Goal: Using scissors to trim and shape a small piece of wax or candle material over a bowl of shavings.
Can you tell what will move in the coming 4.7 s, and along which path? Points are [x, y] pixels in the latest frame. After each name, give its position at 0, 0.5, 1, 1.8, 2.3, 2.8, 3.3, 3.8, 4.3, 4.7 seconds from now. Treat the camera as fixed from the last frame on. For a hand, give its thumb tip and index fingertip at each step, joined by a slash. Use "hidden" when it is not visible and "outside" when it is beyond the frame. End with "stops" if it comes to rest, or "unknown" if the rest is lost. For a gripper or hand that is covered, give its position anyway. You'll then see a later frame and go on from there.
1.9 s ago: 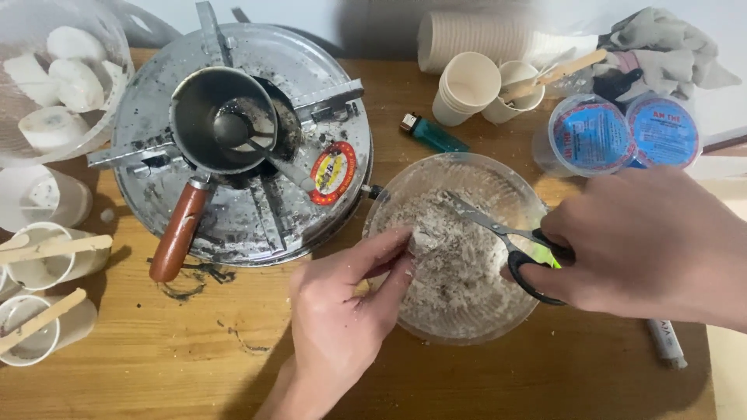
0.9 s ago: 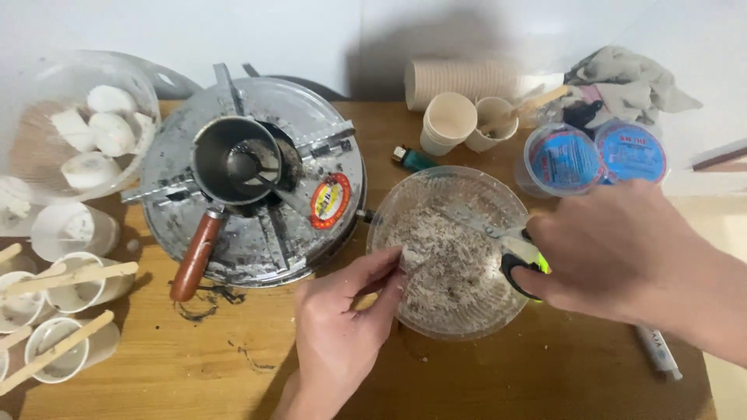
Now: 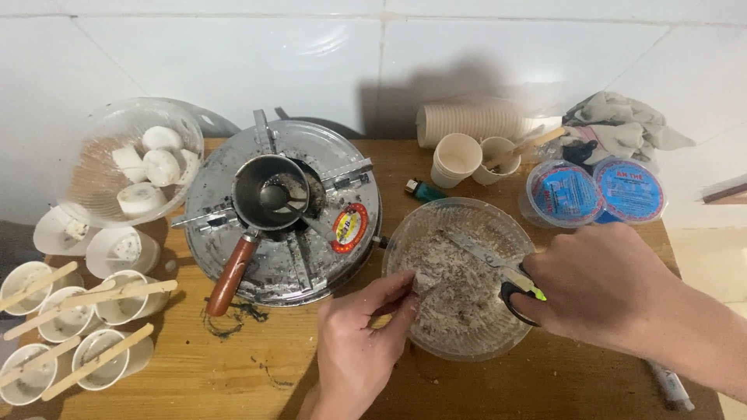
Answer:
black-handled scissors: [502, 268] [543, 301] [528, 348] [504, 345] [508, 338] [534, 314] [556, 329] [546, 317] [556, 313] [537, 313]
small wax candle piece with wick: [423, 282] [424, 281] [432, 279] [426, 275] [428, 275] [467, 290] [569, 238] [566, 249] [486, 214] [483, 226]
left hand: [415, 300]/[411, 275] [415, 301]/[414, 272] [418, 301]/[420, 279] [412, 295]/[410, 276] [415, 297]/[415, 275] [454, 315]/[454, 286] [556, 259]/[563, 241] [577, 272]/[574, 258] [499, 236]/[493, 215] [509, 233]/[504, 222]
right hand: [512, 296]/[570, 294] [569, 330]/[621, 327] [567, 389]/[631, 362] [526, 373]/[596, 366] [546, 360]/[593, 351] [567, 350]/[616, 337] [573, 365]/[639, 358] [557, 359]/[619, 342] [579, 365]/[614, 350] [562, 346]/[599, 334]

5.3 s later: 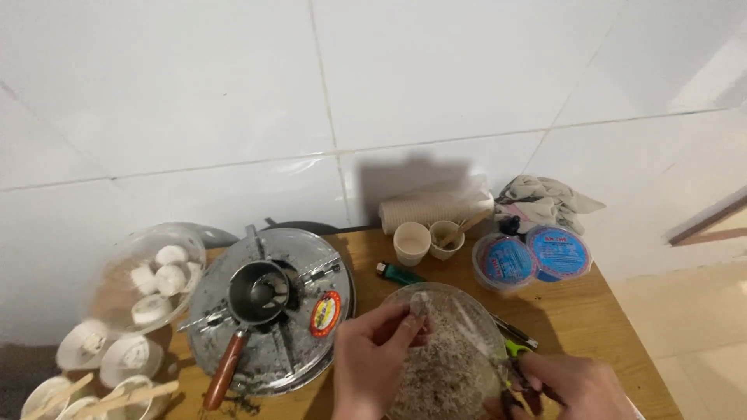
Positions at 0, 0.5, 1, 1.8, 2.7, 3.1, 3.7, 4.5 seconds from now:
black-handled scissors: [496, 364] [506, 362] [516, 390] [505, 393] [508, 398] [499, 406] [503, 403] [507, 377]
small wax candle piece with wick: [419, 306] [434, 325] [465, 363] [457, 367] [441, 343] [437, 335] [442, 346] [432, 335]
left hand: [418, 317]/[425, 310] [425, 345]/[425, 334] [444, 374]/[454, 358] [446, 390]/[462, 393] [425, 350]/[428, 334] [422, 354]/[422, 331] [405, 373]/[424, 353] [421, 333]/[390, 368]
right hand: [496, 398]/[543, 399] [517, 397]/[536, 370] outside/[552, 418] outside outside outside outside [515, 414]/[562, 418]

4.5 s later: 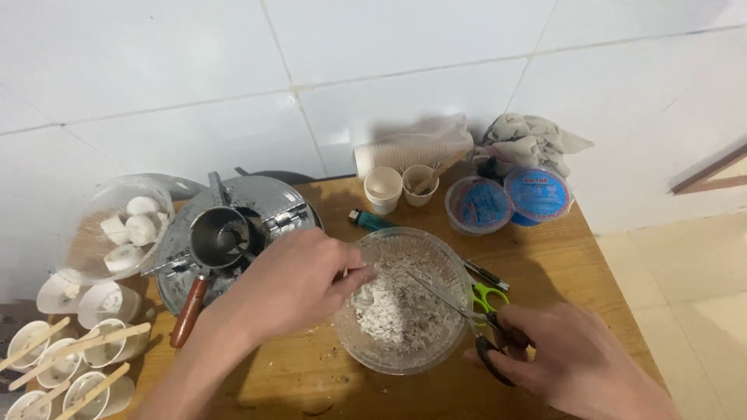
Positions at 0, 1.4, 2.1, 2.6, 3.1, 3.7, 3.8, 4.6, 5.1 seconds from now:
black-handled scissors: [469, 318] [431, 293] [458, 270] [457, 268] [473, 289] [560, 287] [554, 285] [564, 290] [564, 290]
left hand: [375, 274]/[340, 307] [391, 243]/[356, 277] [363, 271]/[349, 306] [414, 291]/[398, 311] [454, 324]/[420, 330] [424, 298]/[394, 317] [422, 310]/[396, 318] [415, 335]/[428, 308] [390, 289]/[387, 297]
right hand: [474, 352]/[520, 355] [452, 331]/[476, 299] [489, 286]/[509, 278] [499, 267]/[502, 280] [519, 311]/[507, 288] [582, 320]/[612, 300] [576, 315]/[608, 309] [430, 388]/[352, 293] [506, 228]/[492, 224]

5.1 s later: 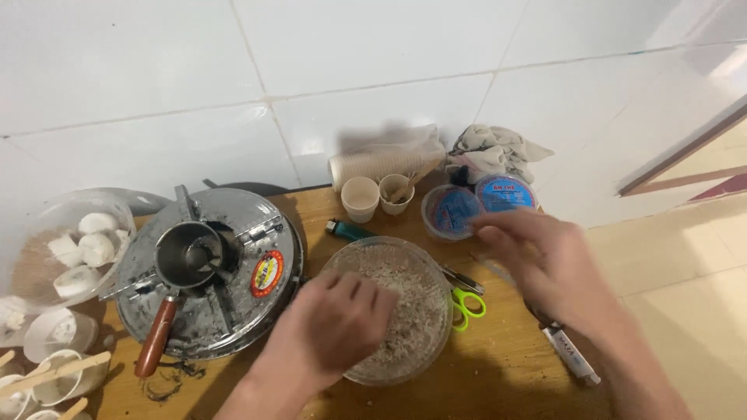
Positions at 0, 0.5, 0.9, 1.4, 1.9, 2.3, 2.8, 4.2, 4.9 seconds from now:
small wax candle piece with wick: hidden hidden [379, 291] [337, 253] [359, 265] [372, 302] [375, 310] [415, 298] [421, 307]
slim dark utility knife: [463, 281] [463, 281] [472, 272] [462, 296] [461, 294] [476, 275] [475, 292] [468, 262] [414, 286]
left hand: [374, 299]/[372, 307] [394, 290]/[378, 308] [368, 266]/[348, 298] [323, 213]/[302, 260] [355, 227]/[326, 274] [364, 270]/[344, 309] [375, 273]/[343, 313] [389, 252]/[381, 299] [385, 292]/[407, 299]
right hand: [485, 234]/[471, 230] [460, 287]/[479, 282] [482, 289]/[475, 273] [506, 371]/[498, 323] [476, 329]/[462, 342] [483, 327]/[456, 310] [496, 320]/[502, 363] [408, 316]/[416, 292] [419, 319]/[438, 313]

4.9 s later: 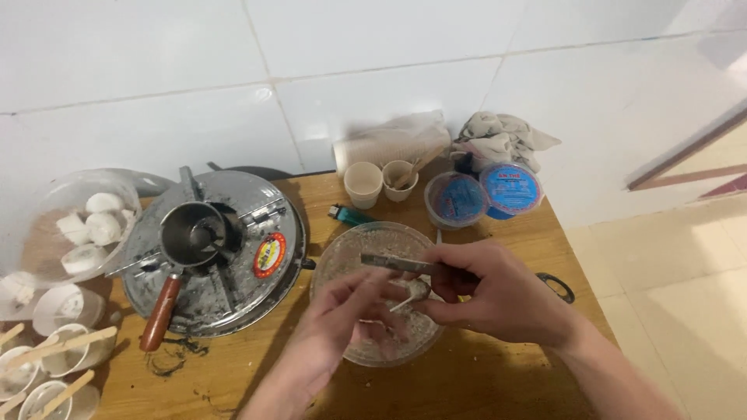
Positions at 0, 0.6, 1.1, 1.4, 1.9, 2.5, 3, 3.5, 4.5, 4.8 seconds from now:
small wax candle piece with wick: [418, 291] [372, 257] [375, 254] [378, 269] [384, 279] [388, 277] [393, 285] [388, 289] [391, 286] [386, 284]
slim dark utility knife: [411, 267] [413, 209] [432, 245] [436, 251] [413, 281] [404, 286] [417, 287] [407, 299] [411, 292] [410, 281]
left hand: [383, 275]/[405, 283] [354, 266]/[372, 254] [368, 257]/[381, 241] [387, 284]/[390, 251] [393, 297]/[389, 267] [370, 283]/[390, 263] [374, 285]/[389, 272] [374, 289]/[387, 271] [375, 291]/[388, 271] [368, 286]/[384, 270]
right hand: [415, 302]/[434, 296] [440, 228]/[407, 226] [446, 248]/[422, 242] [446, 254]/[429, 254] [424, 285]/[403, 269] [418, 289]/[394, 269] [421, 294]/[405, 263] [406, 309]/[393, 261] [410, 304]/[399, 257] [421, 281]/[406, 267]

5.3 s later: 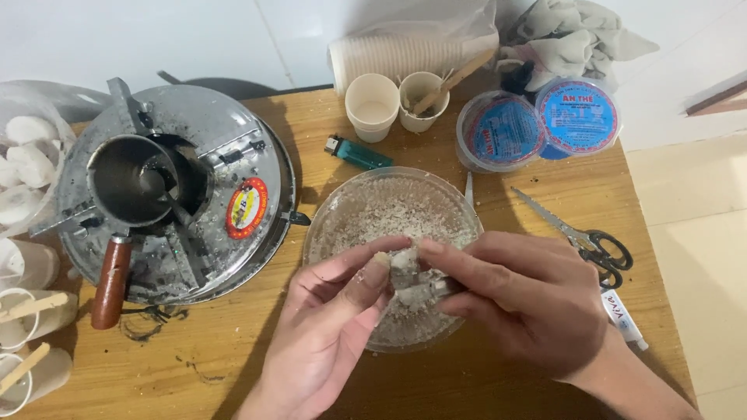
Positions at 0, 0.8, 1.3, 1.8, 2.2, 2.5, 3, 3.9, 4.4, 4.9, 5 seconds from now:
slim dark utility knife: [441, 287] [427, 286] [421, 276] [424, 282] [425, 283] [421, 272] [425, 275] [423, 260] [428, 275] [425, 261] [428, 255]
left hand: [380, 272]/[404, 241] [385, 273]/[406, 239] [383, 269]/[402, 240] [382, 269]/[403, 236] [386, 274]/[403, 240] [380, 270]/[397, 240] [378, 265]/[396, 236] [389, 270]/[405, 239] [392, 269]/[401, 234] stops
right hand: [443, 301]/[427, 249] [431, 294]/[416, 241] [432, 282]/[412, 239] [438, 290]/[413, 238] [438, 291]/[411, 237] [433, 281]/[406, 236] [437, 285]/[405, 231] [433, 271]/[406, 235] [438, 284]/[405, 226] [433, 273]/[402, 227] [434, 267]/[403, 227]

